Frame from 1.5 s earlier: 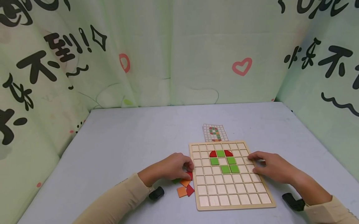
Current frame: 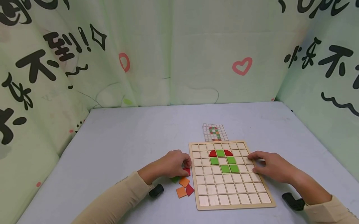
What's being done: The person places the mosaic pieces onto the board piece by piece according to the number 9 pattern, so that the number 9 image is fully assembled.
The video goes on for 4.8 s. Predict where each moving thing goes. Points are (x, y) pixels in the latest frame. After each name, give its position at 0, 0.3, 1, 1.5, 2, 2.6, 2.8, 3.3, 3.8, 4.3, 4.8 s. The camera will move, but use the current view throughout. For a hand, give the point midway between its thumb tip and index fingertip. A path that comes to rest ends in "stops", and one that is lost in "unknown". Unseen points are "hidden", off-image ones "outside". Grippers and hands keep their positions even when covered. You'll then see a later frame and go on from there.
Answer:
red quarter-circle tile: (187, 171) (187, 170) (191, 168) (198, 168) (206, 169) (212, 170) (213, 170) (215, 170) stops
left hand: (193, 171) (193, 169) (198, 167) (205, 167) (212, 167) (219, 168) (220, 169) (221, 169) (223, 167) stops

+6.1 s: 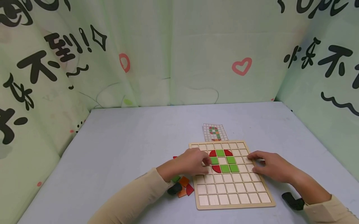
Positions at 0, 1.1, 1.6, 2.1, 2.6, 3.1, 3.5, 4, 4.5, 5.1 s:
green square tile: (176, 179) (176, 179) (176, 179) (175, 177) (176, 175) (176, 173) (176, 171) (176, 170) (175, 170) (189, 161)
wooden grid mosaic board: (230, 173) (230, 173) (230, 173) (230, 173) (230, 173) (230, 173) (229, 171) (228, 168) stops
left hand: (214, 168) (197, 169) (186, 170) (181, 174) (181, 173) (182, 172) (181, 171) (181, 170) (180, 169) (194, 159)
right hand: (252, 163) (252, 163) (252, 162) (252, 163) (252, 163) (252, 163) (251, 162) (249, 159) stops

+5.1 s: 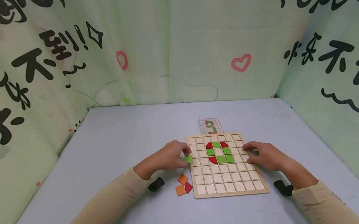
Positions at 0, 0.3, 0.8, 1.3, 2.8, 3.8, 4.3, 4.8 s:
green square tile: (188, 159) (202, 158) (213, 157) (223, 159) (230, 160) (232, 164) (233, 165) (233, 166)
left hand: (193, 157) (206, 156) (217, 156) (227, 158) (234, 159) (235, 161) (235, 163) (236, 165)

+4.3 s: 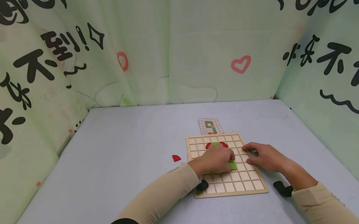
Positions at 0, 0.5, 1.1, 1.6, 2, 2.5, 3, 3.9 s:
left hand: (235, 163) (236, 165) (237, 167) (239, 168) (236, 167) (220, 164) (207, 165) (191, 174)

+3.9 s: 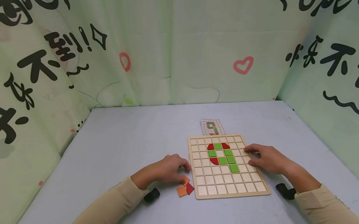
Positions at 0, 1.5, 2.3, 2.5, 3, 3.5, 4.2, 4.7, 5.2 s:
orange square tile: (185, 180) (184, 175) (184, 174) (185, 173) (188, 171) (202, 170) (220, 172) (230, 176) (234, 180)
left hand: (192, 175) (187, 173) (187, 173) (187, 172) (191, 170) (204, 169) (222, 171) (231, 175) (236, 179)

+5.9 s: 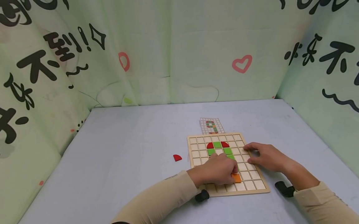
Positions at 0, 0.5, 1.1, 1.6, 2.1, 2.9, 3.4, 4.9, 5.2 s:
left hand: (237, 177) (239, 176) (240, 176) (239, 175) (238, 174) (238, 174) (236, 172) (202, 174) (199, 178)

